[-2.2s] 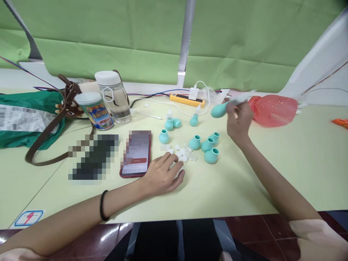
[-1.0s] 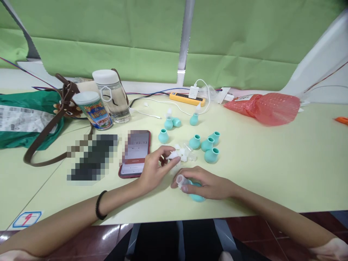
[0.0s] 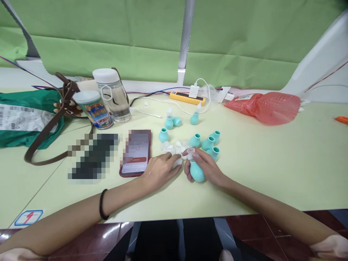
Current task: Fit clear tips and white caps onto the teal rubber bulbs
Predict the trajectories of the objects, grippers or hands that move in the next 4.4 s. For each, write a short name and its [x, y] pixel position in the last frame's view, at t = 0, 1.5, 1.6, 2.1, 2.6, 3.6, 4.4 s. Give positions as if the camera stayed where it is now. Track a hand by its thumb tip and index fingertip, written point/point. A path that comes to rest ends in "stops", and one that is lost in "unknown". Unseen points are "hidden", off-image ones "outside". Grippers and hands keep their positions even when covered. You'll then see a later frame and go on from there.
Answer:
teal rubber bulb: [197, 172] [196, 176] [196, 176] [195, 177] [202, 169] [193, 181] [210, 172]
clear plastic tip: [190, 154] [185, 159] [185, 159] [185, 159] [190, 152] [177, 173] [175, 160]
left hand: [179, 166]/[178, 159] [178, 167]/[184, 163] [178, 167]/[183, 164] [178, 164]/[180, 163] [181, 157]/[183, 162] [188, 173]/[175, 184] [182, 162]/[178, 163]
right hand: [193, 153]/[183, 155] [187, 161]/[185, 166] [186, 161]/[185, 166] [186, 163]/[184, 166] [194, 156]/[190, 158] [180, 188]/[184, 188] [202, 177]/[200, 174]

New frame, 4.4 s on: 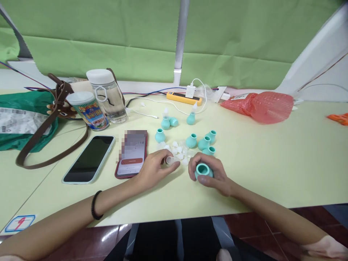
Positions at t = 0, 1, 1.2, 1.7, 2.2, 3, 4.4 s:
teal rubber bulb: [203, 172] [188, 130] stops
teal rubber bulb: [191, 119] [191, 119] [191, 119] [203, 96] [191, 179] [195, 174] [189, 196]
clear plastic tip: [194, 110] [194, 110] [194, 110] [212, 88] [182, 174] [184, 172] [176, 188]
white nozzle cap: [196, 105] [196, 105] [196, 105] [221, 82] [174, 174] [172, 150] hidden
left hand: [178, 162]/[174, 163] [180, 171]/[183, 159] [180, 172]/[183, 160] [179, 171]/[178, 163] [183, 177]/[178, 176] [170, 158]/[176, 148] [188, 191]/[171, 198]
right hand: [196, 177]/[195, 174] [191, 129]/[190, 123] [192, 114]/[199, 103] [208, 91]/[206, 86] [181, 177]/[185, 176] [180, 178]/[185, 173] [180, 208]/[195, 204]

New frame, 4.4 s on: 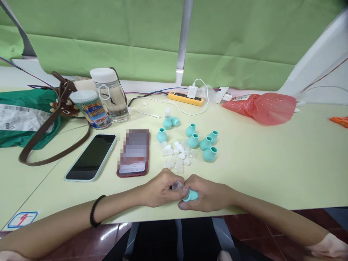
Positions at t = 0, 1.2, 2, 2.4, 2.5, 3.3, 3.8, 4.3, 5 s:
teal rubber bulb: [191, 196] [199, 162] [199, 165] stops
clear plastic tip: [178, 188] [178, 160] [188, 172] [190, 169] [190, 169] [191, 169] [190, 172] [192, 171] [191, 168]
left hand: [191, 190]/[173, 197] [179, 165]/[180, 153] [184, 180]/[187, 168] [181, 173]/[187, 169] [181, 172]/[186, 170] [180, 169]/[184, 171] [178, 172]/[180, 175] [182, 177]/[187, 169] [181, 173]/[185, 171]
right hand: [182, 207]/[196, 203] [193, 155]/[195, 159] [185, 176]/[187, 171] [187, 172]/[186, 166] [187, 172]/[186, 166] [189, 172]/[187, 166] [187, 177]/[186, 171] [189, 177]/[188, 171] [188, 174]/[187, 167]

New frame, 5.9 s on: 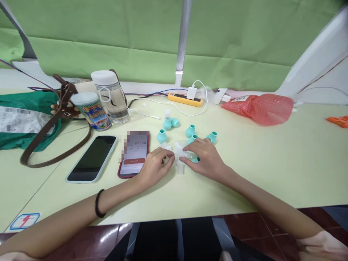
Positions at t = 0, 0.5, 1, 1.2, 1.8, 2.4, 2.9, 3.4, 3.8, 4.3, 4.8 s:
teal rubber bulb: [167, 125] [167, 125] [167, 125] [167, 125] [206, 149] [198, 179] [191, 193] [191, 192] [193, 191] [191, 187] [190, 193]
clear plastic tip: [167, 117] [167, 117] [167, 117] [167, 117] hidden [183, 173] [180, 179] [184, 178] [185, 185] [180, 183] [175, 190]
white nozzle cap: [167, 112] [167, 112] [167, 112] [167, 112] hidden [171, 159] [174, 159] [174, 158] hidden hidden hidden
left hand: [173, 157]/[175, 157] [180, 168]/[181, 158] [182, 173]/[178, 169] [180, 173]/[179, 170] [173, 170]/[173, 171] [173, 152]/[167, 172] [178, 158]/[174, 167] [176, 162]/[175, 157] [174, 162]/[176, 154] [170, 160]/[179, 157] [187, 190]/[174, 194]
right hand: [181, 158]/[184, 153] [175, 121]/[180, 108] [168, 119]/[169, 120] [167, 123]/[168, 119] [192, 143]/[188, 144] [186, 183]/[185, 180] [180, 190]/[176, 192] [184, 187]/[182, 188] [184, 195]/[178, 191] [175, 194]/[182, 188] [177, 198]/[183, 197]

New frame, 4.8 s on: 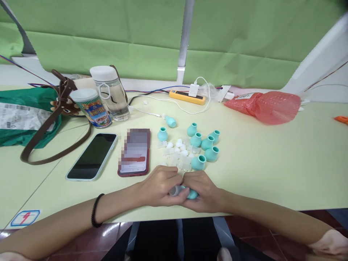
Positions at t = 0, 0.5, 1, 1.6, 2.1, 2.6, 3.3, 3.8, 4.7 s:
teal rubber bulb: [191, 194] [191, 199] [221, 177] [222, 132] [225, 133] stops
clear plastic tip: [176, 191] [176, 187] [181, 172] [185, 173] [183, 166] [191, 170] [193, 166] [195, 166] [191, 153]
left hand: [188, 190]/[174, 194] [191, 189]/[175, 201] [183, 161]/[176, 177] [189, 184]/[190, 167] [185, 174]/[180, 165] [184, 174]/[191, 168] [181, 167]/[185, 167] [182, 159]/[184, 165] [169, 157]/[177, 156]
right hand: [177, 198]/[184, 197] [178, 211]/[190, 204] [221, 182]/[211, 173] [219, 128]/[221, 130] [210, 153]/[217, 145] [189, 175]/[190, 168] [190, 170]/[191, 164] [193, 170]/[192, 163] [194, 156]/[190, 150]

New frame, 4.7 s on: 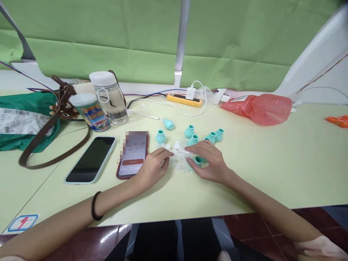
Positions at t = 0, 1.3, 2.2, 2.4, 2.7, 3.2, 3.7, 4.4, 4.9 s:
teal rubber bulb: [169, 124] [168, 126] [185, 162] [190, 176] [198, 163] [202, 164] [197, 169] [196, 186] [213, 180]
clear plastic tip: [162, 120] [162, 120] [168, 167] [171, 172] [178, 167] [182, 159] [177, 164] [173, 192] [182, 205]
white nozzle cap: hidden hidden [161, 169] [163, 171] [163, 169] hidden hidden [151, 166] [151, 166]
left hand: [167, 158]/[174, 158] [175, 179]/[170, 182] [164, 156]/[168, 169] [170, 153]/[167, 178] [171, 152]/[164, 177] [176, 167]/[175, 167] [168, 166]/[177, 162] [184, 195]/[178, 198] [194, 224]/[179, 208]
right hand: [191, 158]/[186, 152] [169, 126]/[165, 124] [186, 171]/[188, 166] [179, 180]/[179, 167] [184, 174]/[184, 164] [187, 168]/[190, 158] [184, 171]/[187, 162] [184, 205]/[184, 189] [216, 206]/[200, 188]

